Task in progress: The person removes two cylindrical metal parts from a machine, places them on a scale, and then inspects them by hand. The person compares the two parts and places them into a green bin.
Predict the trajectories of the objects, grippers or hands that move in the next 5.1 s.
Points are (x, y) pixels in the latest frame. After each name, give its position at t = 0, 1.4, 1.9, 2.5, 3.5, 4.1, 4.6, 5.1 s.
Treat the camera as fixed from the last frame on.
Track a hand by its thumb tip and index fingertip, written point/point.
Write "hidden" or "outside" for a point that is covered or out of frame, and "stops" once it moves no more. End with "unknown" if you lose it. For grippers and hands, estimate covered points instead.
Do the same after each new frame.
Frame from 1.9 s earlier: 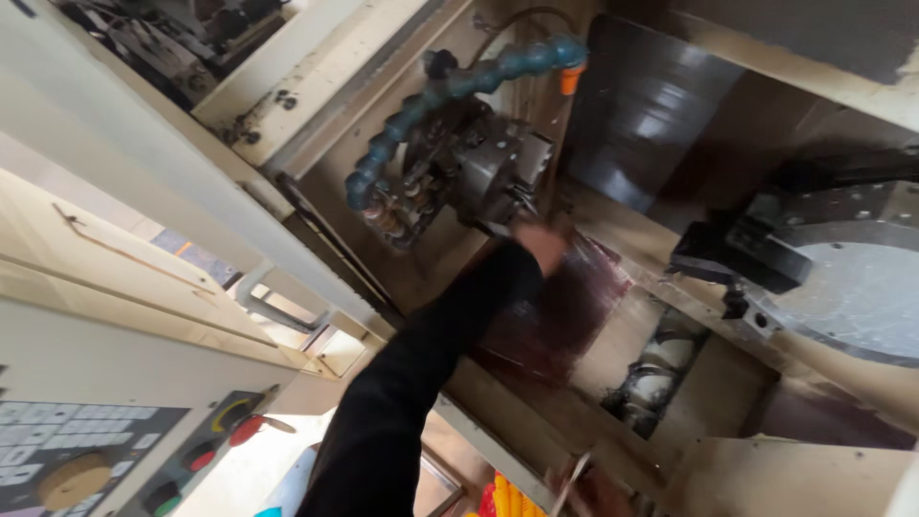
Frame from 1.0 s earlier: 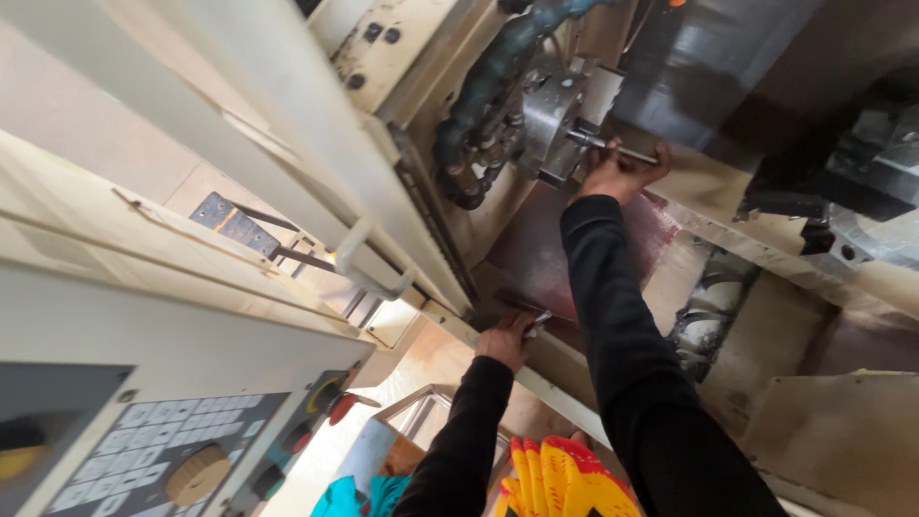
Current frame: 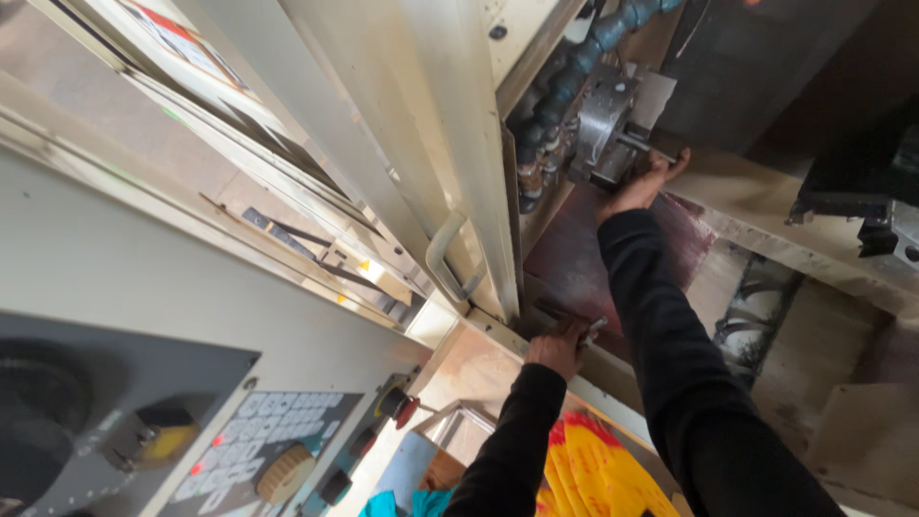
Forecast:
machined steel rod: (590, 333) outside (859, 483) (561, 406) (561, 417) (568, 408) (543, 460) (547, 480)
machined steel rod: hidden outside (866, 472) hidden hidden hidden hidden hidden
left hand: (586, 347)/(585, 325) outside (878, 446)/(888, 460) (567, 414)/(561, 397) (565, 423)/(564, 398) (579, 415)/(570, 397) (558, 461)/(560, 460) (564, 478)/(567, 479)
right hand: (662, 155)/(689, 145) outside outside outside outside (765, 478)/(750, 457) (750, 451)/(751, 441) outside

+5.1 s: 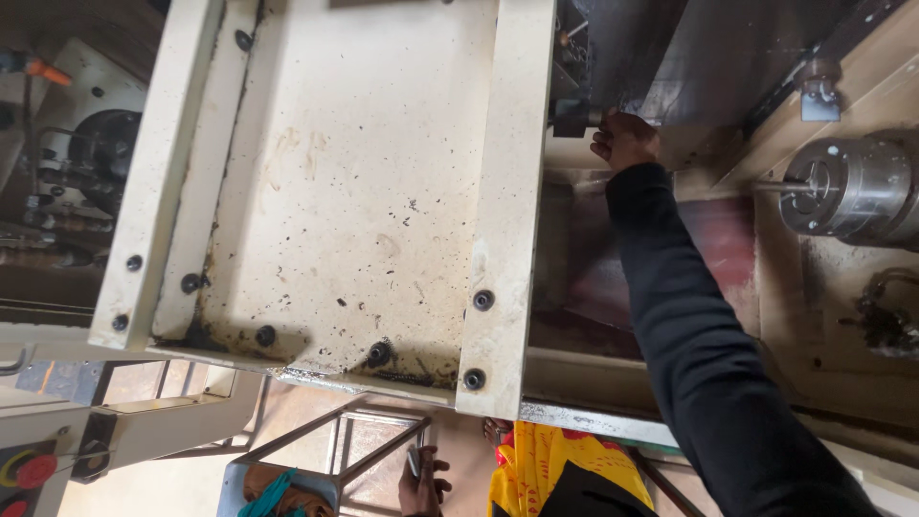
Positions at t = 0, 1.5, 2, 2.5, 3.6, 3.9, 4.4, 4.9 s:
machined steel rod: (415, 462) outside (136, 471) (61, 362) (387, 391) (417, 466) outside (483, 456)
machined steel rod: hidden hidden hidden hidden hidden hidden outside (478, 462)
cream sliding door with windows: hidden outside outside outside (288, 312) (307, 278) stops
cream sliding door with windows and warning labels: hidden hidden hidden (870, 419) (475, 493) outside stops
left hand: (426, 451)/(434, 447) outside (134, 448)/(151, 444) (78, 336)/(62, 330) (407, 396)/(401, 374) (428, 447)/(433, 446) outside (420, 498)/(415, 481)

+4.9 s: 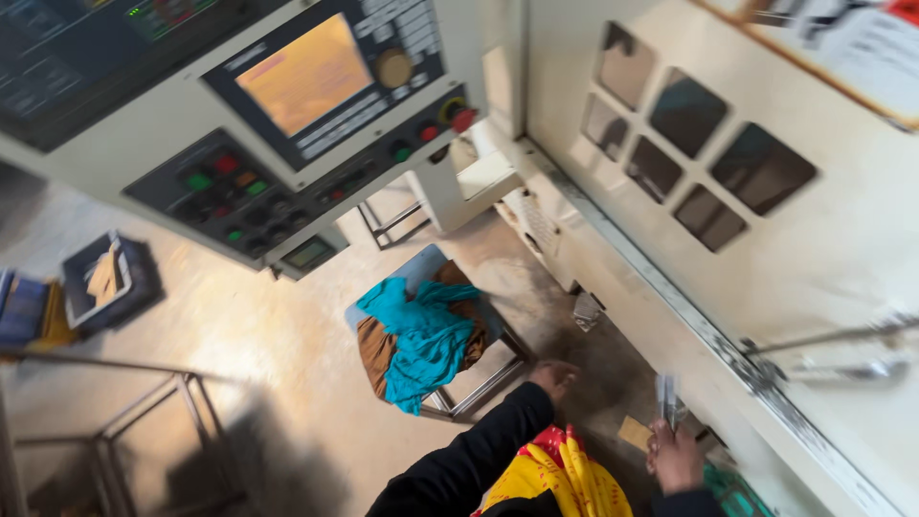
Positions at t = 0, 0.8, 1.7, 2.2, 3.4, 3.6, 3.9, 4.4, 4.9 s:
machined steel rod: (662, 405) outside outside outside outside outside outside outside outside
machined steel rod: (671, 405) outside outside outside outside outside outside outside outside
left hand: (582, 374)/(584, 361) outside outside outside outside outside outside outside outside
right hand: (660, 422)/(657, 431) outside outside outside outside outside outside outside outside

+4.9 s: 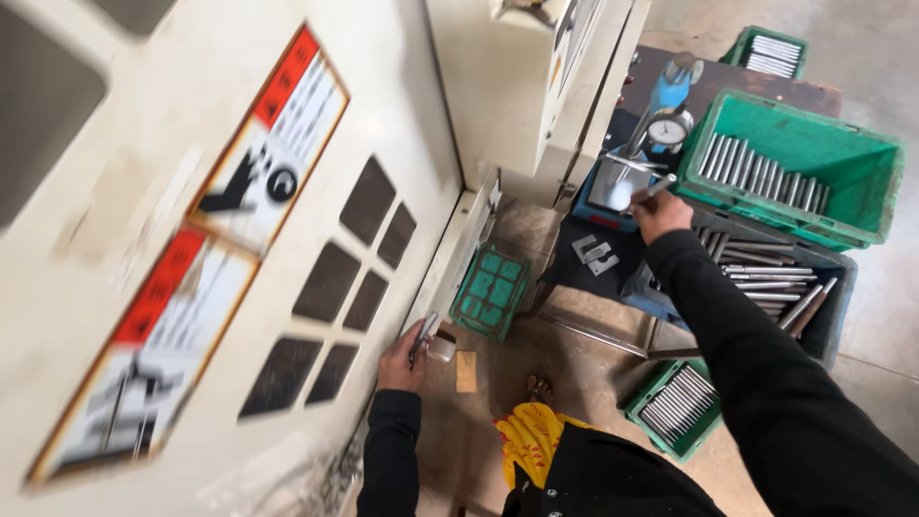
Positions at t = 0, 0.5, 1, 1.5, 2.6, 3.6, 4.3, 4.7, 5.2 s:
machined steel rod: (421, 336) (428, 327) (430, 321) (434, 321) (440, 324) (438, 334) (484, 300) (557, 243) (629, 208)
machined steel rod: (653, 191) (648, 189) (652, 183) (663, 182) (680, 171) (676, 168) (537, 277) (514, 293) (442, 276)
left hand: (422, 341)/(418, 317) (430, 334)/(422, 312) (433, 328)/(425, 308) (437, 329)/(429, 311) (441, 333)/(433, 312) (440, 343)/(433, 320) (469, 287)/(485, 282) (508, 271)/(514, 262) (437, 292)/(439, 257)
right hand: (634, 205)/(636, 199) (633, 196)/(641, 189) (636, 194)/(646, 190) (645, 194)/(653, 190) (659, 185)/(667, 183) (652, 184)/(665, 179) (538, 283)/(546, 286) (559, 261)/(550, 265) (621, 218)/(619, 214)

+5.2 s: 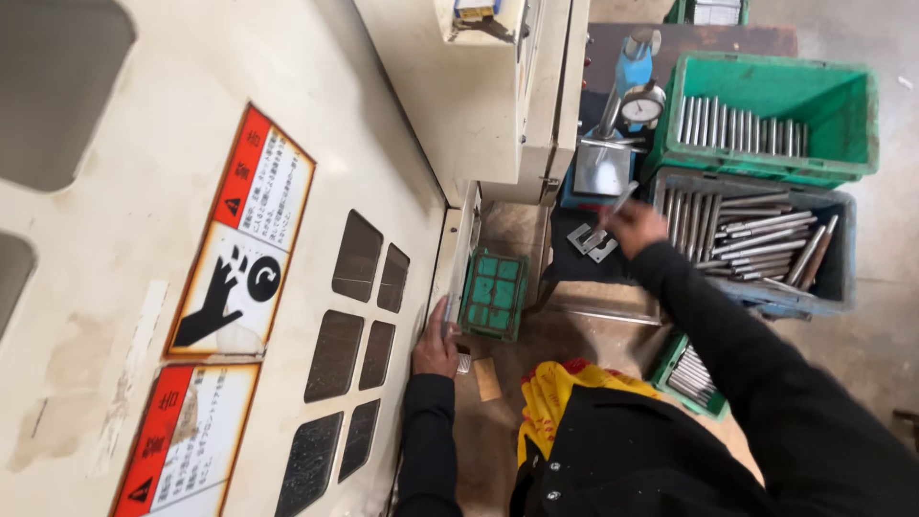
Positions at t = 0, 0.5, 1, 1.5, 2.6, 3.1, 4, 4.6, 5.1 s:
machined steel rod: (615, 210) (633, 176) (639, 177) (644, 171) (656, 165) (649, 161) (657, 176) (658, 158) (661, 151)
left hand: (445, 332)/(440, 298) (448, 324)/(441, 295) (450, 322)/(442, 294) (453, 327)/(446, 300) (459, 335)/(450, 307) (458, 336)/(449, 308) (459, 326)/(450, 298) stops
right hand: (609, 220)/(605, 217) (619, 181)/(626, 174) (624, 190)/(632, 182) (629, 186)/(637, 179) (639, 179)/(648, 174) (630, 175)/(640, 166) (640, 188)/(648, 182) (643, 174)/(650, 170) (644, 166)/(653, 162)

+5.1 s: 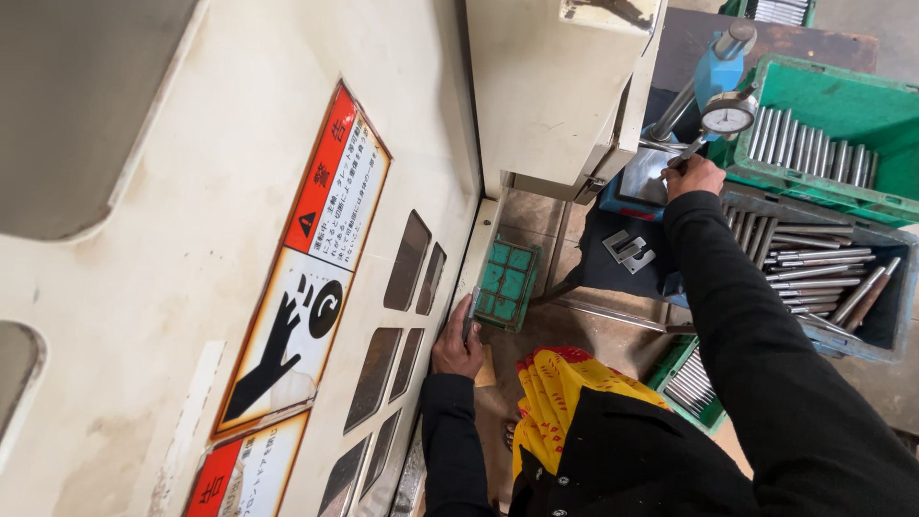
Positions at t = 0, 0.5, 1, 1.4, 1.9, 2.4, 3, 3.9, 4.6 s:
machined steel rod: (685, 155) (684, 150) (677, 145) (669, 134) (586, 270) (546, 343) (651, 341) (668, 240) (591, 336)
machined steel rod: (471, 316) (468, 314) (467, 311) (463, 310) (463, 321) (533, 337) (640, 341) (638, 248) (563, 360)
small flat metal snap gauge: (623, 246) (623, 246) (623, 246) (623, 246) (623, 246) (623, 246) (623, 246) (625, 267) (567, 403)
left hand: (472, 326)/(466, 297) (469, 325)/(463, 296) (468, 323)/(462, 293) (463, 319)/(456, 292) (467, 327)/(458, 308) (526, 337)/(528, 317) (573, 295)/(561, 288) (589, 263)/(591, 256) (533, 341)/(550, 330)
right hand: (666, 169)/(675, 165) (664, 167)/(674, 161) (655, 157)/(685, 146) (652, 145)/(682, 129) (587, 287)/(586, 287) (544, 345)/(534, 343) (642, 332)/(635, 341) (660, 251)/(648, 253) (577, 351)/(573, 352)

